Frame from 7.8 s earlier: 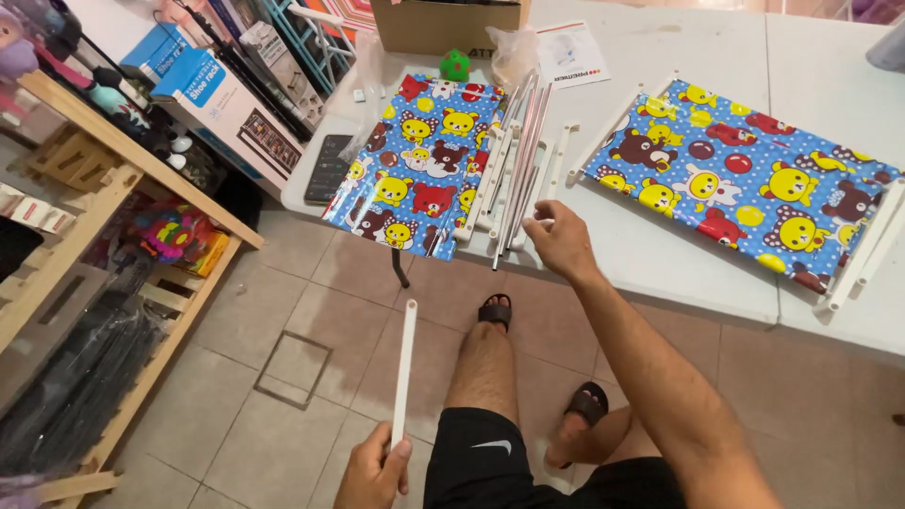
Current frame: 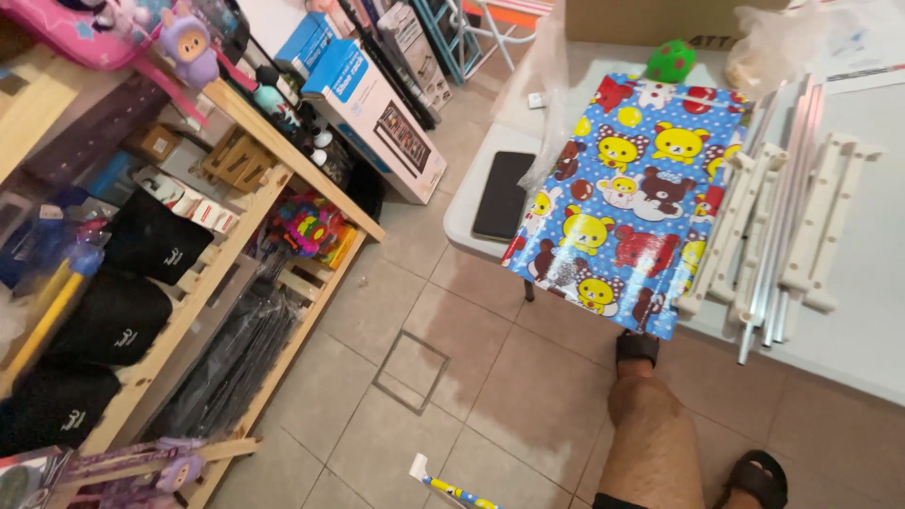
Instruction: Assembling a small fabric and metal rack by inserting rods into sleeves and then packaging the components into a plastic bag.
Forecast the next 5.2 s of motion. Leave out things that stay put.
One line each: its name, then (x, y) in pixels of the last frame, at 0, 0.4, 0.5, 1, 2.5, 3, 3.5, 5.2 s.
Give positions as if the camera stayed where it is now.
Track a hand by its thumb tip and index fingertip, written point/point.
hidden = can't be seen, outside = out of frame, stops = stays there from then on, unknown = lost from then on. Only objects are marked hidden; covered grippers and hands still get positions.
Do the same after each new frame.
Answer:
white plastic end bracket: hidden (430, 453) (488, 503) hidden hidden hidden hidden hidden
blue cartoon-print fabric sleeve: hidden (499, 482) outside outside hidden hidden hidden hidden

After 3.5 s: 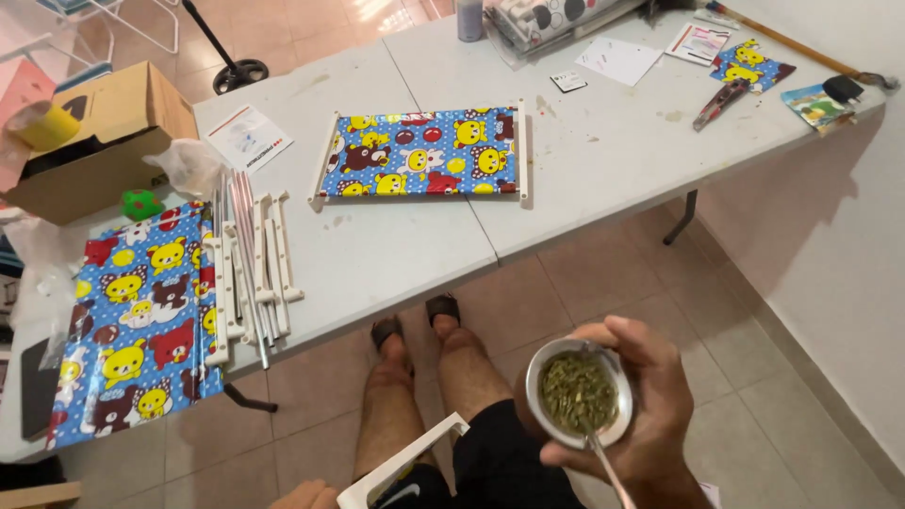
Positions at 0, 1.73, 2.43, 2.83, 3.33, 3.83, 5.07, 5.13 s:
white plastic end bracket: (403, 461) (410, 463) (395, 480) (439, 489) (427, 487) (451, 496) (434, 508) (435, 506)
brown mate cup with straw: (575, 396) (616, 149) (534, 188) (534, 188) (534, 188) hidden hidden hidden
left hand: (334, 500)/outside outside (407, 467)/(386, 457) (429, 481)/(410, 480) (427, 492)/(406, 473) (435, 498)/(407, 498) outside/(430, 487) outside/(431, 489)
right hand: (542, 459)/(615, 320) (610, 162)/(658, 118) (368, 505)/(355, 448) outside/(432, 486) outside/(423, 483) outside/(440, 492) outside/(428, 497) outside/(427, 498)

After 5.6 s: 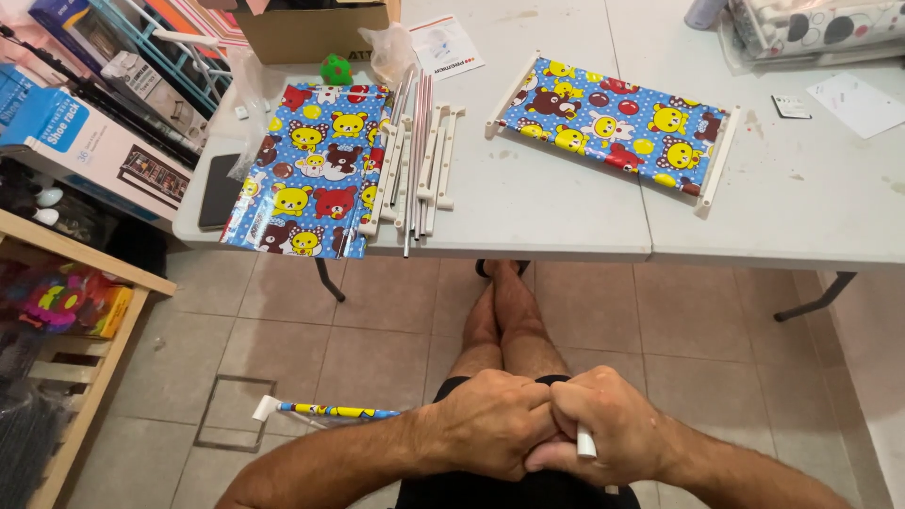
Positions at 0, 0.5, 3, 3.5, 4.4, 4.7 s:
white plastic end bracket: (283, 414) (300, 389) (299, 335) (316, 337) (343, 366) (338, 366)
white plastic end bracket: (585, 441) (529, 375) (612, 355) (612, 349) (630, 361) (621, 354)
blue cartoon-print fabric sleeve: (339, 413) (440, 421) (445, 357) (445, 355) (551, 379) (538, 375)
left hand: (556, 449)/(561, 425) (479, 295)/(472, 325) unknown
right hand: (523, 465)/(572, 430) (577, 461)/(531, 415) (594, 367)/(602, 366) (596, 371)/(604, 374) (610, 378)/(616, 380) (601, 370)/(607, 372)

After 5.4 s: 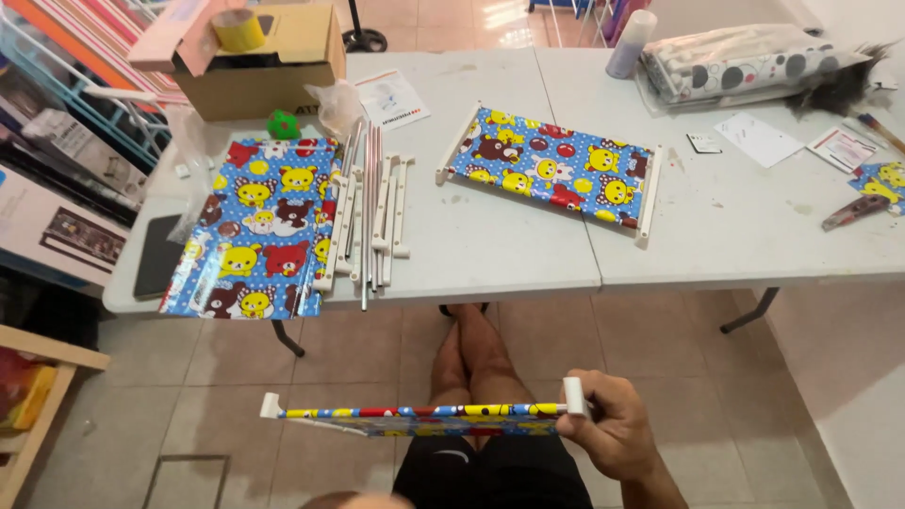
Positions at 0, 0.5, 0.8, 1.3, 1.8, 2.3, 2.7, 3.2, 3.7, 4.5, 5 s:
white plastic end bracket: (304, 421) (319, 450) (286, 478) (243, 497) (236, 499) (229, 502) (224, 505) (215, 484) (262, 472) outside outside
white plastic end bracket: (574, 397) (542, 396) (541, 402) (548, 403) (491, 380) (529, 407) (536, 433) (535, 435) (529, 460) (569, 486) (521, 269)
blue cartoon-print fabric sleeve: (424, 420) (377, 448) (417, 495) outside (408, 468) (434, 502) outside outside (317, 480) (317, 484) outside
left hand: outside/(531, 482) (529, 404)/(515, 409) (524, 413)/(509, 409) (506, 418)/(486, 424) (422, 320)/(418, 337) (455, 403)/(497, 429) (521, 433)/(493, 425) (512, 449)/(493, 432) (517, 461)/(494, 451) (493, 445)/(472, 444) (362, 423)/(333, 439)
right hand: (558, 420)/(569, 418) (539, 444)/(537, 368) (517, 418)/(518, 387) (501, 430)/(538, 401) (537, 496)/(495, 424) (515, 412)/(539, 419) (514, 438)/(508, 429) (487, 469)/(530, 438) (507, 472)/(514, 463) (508, 483)/(560, 481) (587, 244)/(585, 254)

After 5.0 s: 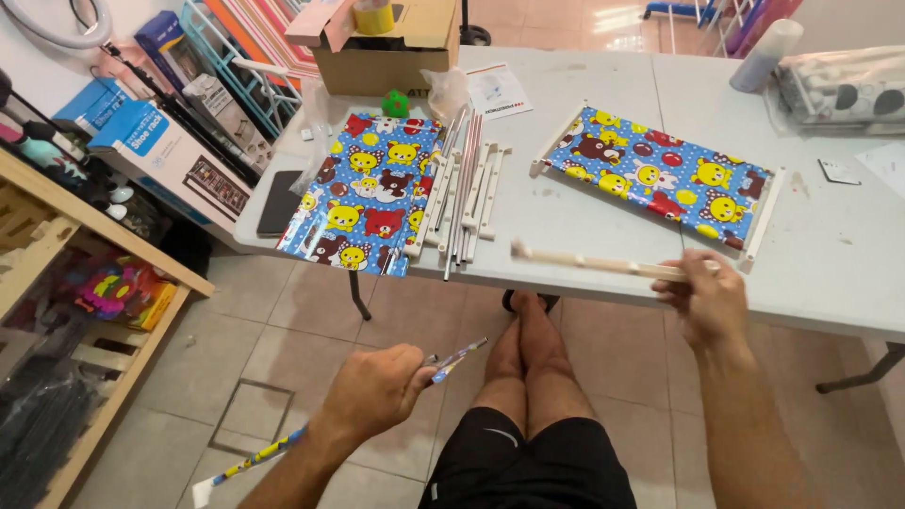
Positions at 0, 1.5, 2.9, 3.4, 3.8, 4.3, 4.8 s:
white plastic end bracket: (204, 493) (452, 415) outside (139, 495) (269, 399) (467, 212) (433, 197)
white plastic end bracket: (608, 264) (482, 197) stops
blue cartoon-print fabric sleeve: (304, 434) (575, 371) (478, 131) (391, 178) stops
thin metal rod: hidden hidden (52, 422) (131, 329) (426, 313) (667, 212) (617, 161)
thin metal rod: hidden hidden (236, 437) (314, 395) (433, 429) (553, 341) (550, 312)
left hand: (434, 370)/(406, 379) (440, 395)/(435, 362) outside (153, 491)/(186, 493) (286, 407)/(302, 420) (447, 287)/(442, 311) (425, 268)/(426, 299)
right hand: (687, 249)/(681, 260) (693, 346)/(671, 333) (546, 175)/(554, 173) (333, 243)/(332, 248) (534, 406)/(544, 420) (642, 373)/(684, 399) (636, 340)/(674, 354)

